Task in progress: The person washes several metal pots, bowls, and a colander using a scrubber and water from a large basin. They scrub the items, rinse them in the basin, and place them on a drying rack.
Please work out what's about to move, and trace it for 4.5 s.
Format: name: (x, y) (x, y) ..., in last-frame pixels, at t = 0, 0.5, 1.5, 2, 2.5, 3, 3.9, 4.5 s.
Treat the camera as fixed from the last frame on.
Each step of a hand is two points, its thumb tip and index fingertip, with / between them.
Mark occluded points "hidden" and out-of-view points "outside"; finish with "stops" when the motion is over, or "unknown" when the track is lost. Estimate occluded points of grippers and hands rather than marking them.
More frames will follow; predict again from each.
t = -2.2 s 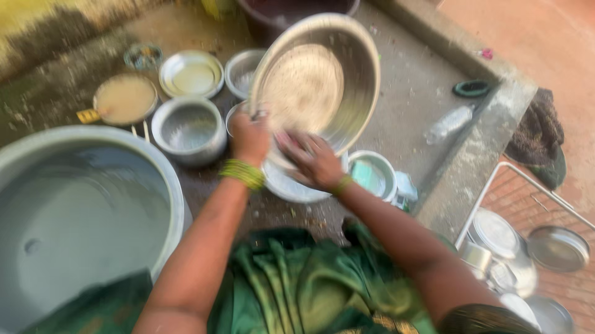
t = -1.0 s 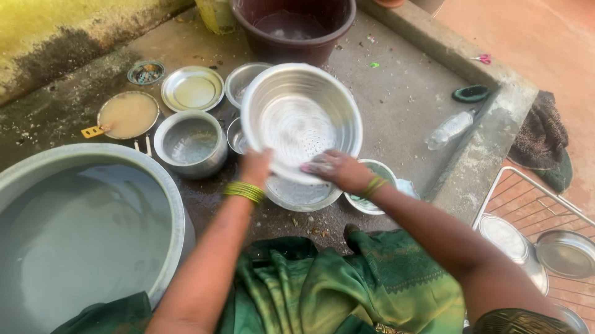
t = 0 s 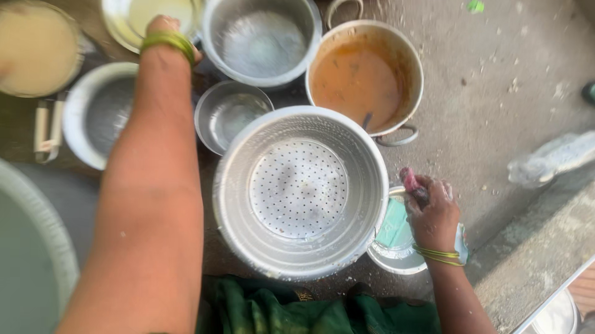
round steel plate: (151, 14) (157, 50) (187, 218) (273, 333) (286, 279) (304, 298) (260, 183) (296, 187)
pink scrubbing cloth: (412, 184) (406, 202) (476, 293) outside outside outside outside hidden
left hand: (188, 18)/(187, 29) outside (173, 212)/(191, 188) (234, 281)/(252, 219) (258, 256)/(255, 232) (267, 281)/(281, 228) (123, 180)/(153, 137) (270, 290)/(294, 257)
right hand: (409, 199)/(419, 182) (409, 213)/(401, 203) (452, 201)/(442, 189) (246, 253)/(241, 216) (245, 218)/(246, 200) (270, 187)/(281, 158) (350, 184)/(339, 168) (247, 299)/(232, 287)

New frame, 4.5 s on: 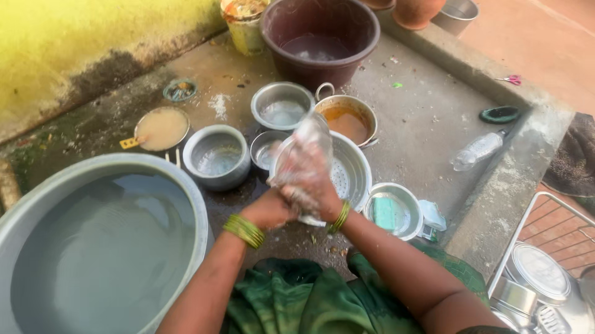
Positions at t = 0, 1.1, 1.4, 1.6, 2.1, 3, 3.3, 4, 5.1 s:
perforated steel colander: (339, 174) (339, 174) (339, 174) (339, 174) (339, 174) (248, 191) (258, 190) (258, 190) (240, 198)
round steel plate: (305, 162) (307, 194) (304, 174) (324, 163) (306, 180) (252, 190) (253, 193) (251, 195) (243, 202)
pink scrubbing cloth: (297, 170) (339, 151) (315, 161) (337, 172) (368, 184) (388, 210) stops
left hand: (303, 215)/(311, 194) (305, 175)/(312, 175) (297, 170)/(303, 165) (326, 183)/(330, 174) (286, 185)/(292, 184) (140, 210)/(149, 209) (190, 184)/(196, 185) (143, 199)/(134, 198) (175, 188)/(174, 175)
right hand: (292, 191)/(285, 181) (345, 134)/(341, 135) (315, 162)/(324, 141) (344, 151)/(333, 148) (364, 176)/(368, 170) (295, 159)/(292, 157) (247, 172)/(241, 173) (244, 176)/(242, 171) (247, 254)/(244, 234)

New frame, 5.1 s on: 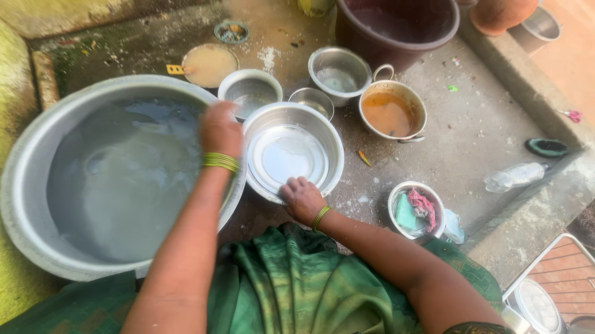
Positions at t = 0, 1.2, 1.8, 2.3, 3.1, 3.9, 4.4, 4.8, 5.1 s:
round steel plate: (288, 158) (285, 150) (300, 144) (298, 143) (303, 130) (188, 148) (176, 137) (149, 128) (135, 137)
left hand: (231, 124)/(234, 110) (263, 110)/(262, 111) (230, 123)/(236, 117) (246, 106)/(268, 112) (209, 85)/(214, 88) (162, 144)/(162, 144) (121, 131)/(140, 145) (92, 129)/(112, 136) (95, 131)/(133, 136)
right hand: (279, 208)/(280, 189) (297, 153)/(304, 147) (334, 126)/(332, 120) (307, 120)/(309, 118) (321, 102)/(318, 112) (169, 153)/(193, 125) (151, 158)/(151, 130) (173, 175)/(173, 139) (154, 123)/(145, 124)

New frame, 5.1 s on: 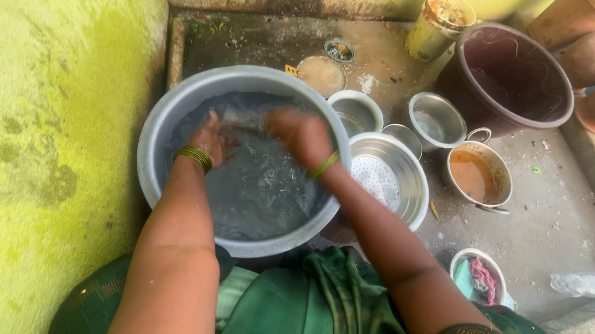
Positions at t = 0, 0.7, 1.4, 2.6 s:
round steel plate: (249, 132) (262, 158) (258, 106) (258, 138)
left hand: (210, 114)/(231, 127) (230, 124)/(229, 144) (220, 113)/(239, 120) (214, 119)/(220, 124)
right hand: (280, 127)/(270, 125) (239, 161)/(241, 149) (277, 134)/(277, 121) (257, 196)/(262, 167)

